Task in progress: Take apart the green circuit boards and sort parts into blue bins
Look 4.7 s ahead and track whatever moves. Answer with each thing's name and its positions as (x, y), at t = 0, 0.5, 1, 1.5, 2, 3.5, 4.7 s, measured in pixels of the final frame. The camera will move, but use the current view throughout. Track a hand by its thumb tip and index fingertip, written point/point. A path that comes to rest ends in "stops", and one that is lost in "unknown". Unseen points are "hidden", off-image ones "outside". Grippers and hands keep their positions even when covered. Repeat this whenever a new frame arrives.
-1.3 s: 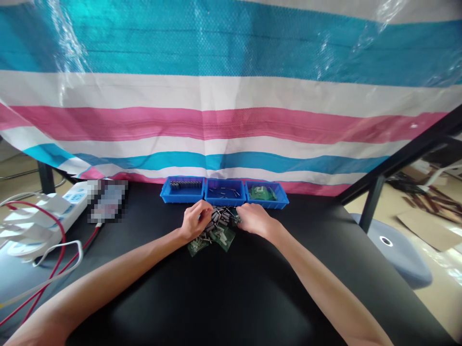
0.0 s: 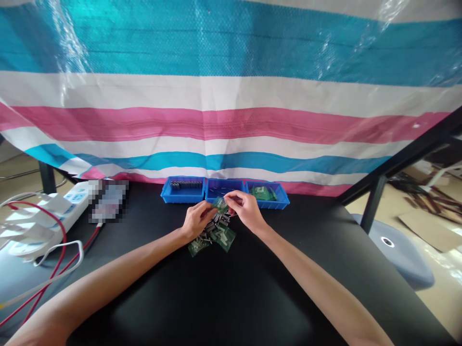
right hand: (225, 200)/(223, 200) (222, 209)/(222, 210) (223, 211)/(224, 212) (222, 213)/(225, 217) (221, 213)/(224, 214) (220, 212)/(224, 216) (222, 210)/(224, 211)

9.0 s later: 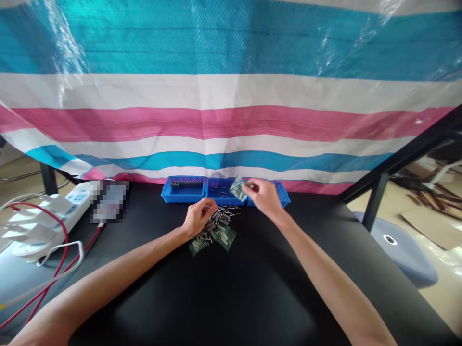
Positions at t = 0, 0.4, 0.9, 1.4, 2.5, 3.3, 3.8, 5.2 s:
green circuit board: (239, 189) (256, 189) stops
right hand: (244, 187)/(244, 191) (255, 191)/(259, 194) (238, 214)/(237, 215) (225, 206)/(221, 205) (221, 210)/(219, 211) (220, 209)/(220, 213) (224, 208)/(223, 212) (223, 210)/(220, 209)

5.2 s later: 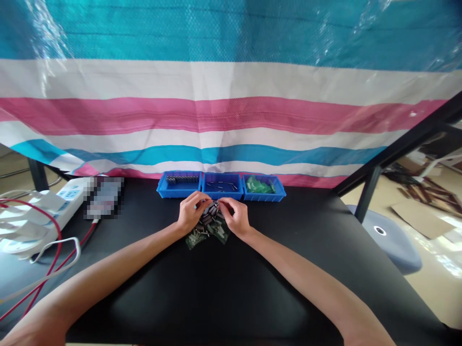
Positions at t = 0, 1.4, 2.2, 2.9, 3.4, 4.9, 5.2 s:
green circuit board: (196, 238) (196, 238) (196, 238) (196, 238) (196, 238) (203, 229) (203, 232)
green circuit board: (221, 233) (221, 233) (221, 233) (221, 233) (221, 233) (224, 222) (225, 222)
left hand: (211, 201)/(211, 201) (207, 200)/(206, 195) (207, 200)/(206, 194) (207, 200)/(206, 195) (207, 201)/(205, 196) (212, 230)/(213, 206) (208, 228)/(209, 210)
right hand: (220, 204)/(216, 203) (220, 203)/(215, 204) (220, 204)/(214, 206) (220, 205)/(214, 207) (232, 196)/(228, 202) (225, 222)/(220, 206) (225, 220)/(221, 208)

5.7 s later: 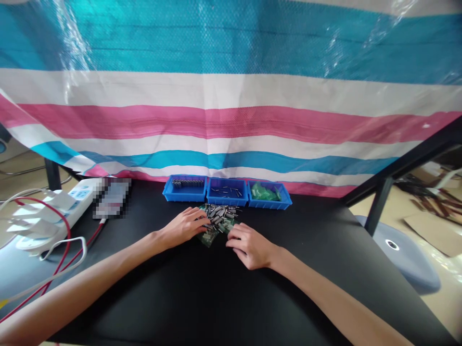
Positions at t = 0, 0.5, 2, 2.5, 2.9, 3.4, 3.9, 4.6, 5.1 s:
left hand: (207, 228)/(211, 223) (208, 227)/(211, 224) (212, 221)/(215, 218) (217, 204)/(218, 201) (217, 207)/(218, 203) (218, 208)/(219, 204) (214, 207)/(216, 202) (215, 208)/(217, 203) (218, 209)/(219, 202)
right hand: (234, 248)/(228, 248) (243, 242)/(242, 240) (230, 205)/(226, 206) (228, 208)/(224, 202) (224, 210)/(221, 207) (224, 207)/(221, 207) (227, 206)/(224, 208) (222, 212)/(219, 207) (225, 208)/(221, 207)

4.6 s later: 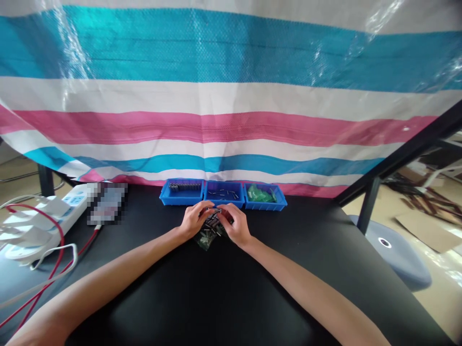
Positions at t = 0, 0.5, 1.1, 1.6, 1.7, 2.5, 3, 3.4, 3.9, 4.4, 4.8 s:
small bunch of black capacitors: (212, 210) (212, 209) (208, 208) (209, 209) (209, 210) (212, 210) (209, 210) (211, 209) (211, 209) (209, 208) (183, 174)
left hand: (212, 210)/(213, 206) (214, 211)/(216, 205) (211, 210)/(214, 206) (208, 209)/(212, 203) (208, 209)/(211, 205) (215, 212)/(216, 207) (214, 212)/(214, 207) (211, 211)/(213, 203) (215, 214)/(214, 205) (212, 209)/(213, 204) (189, 178)/(188, 175)

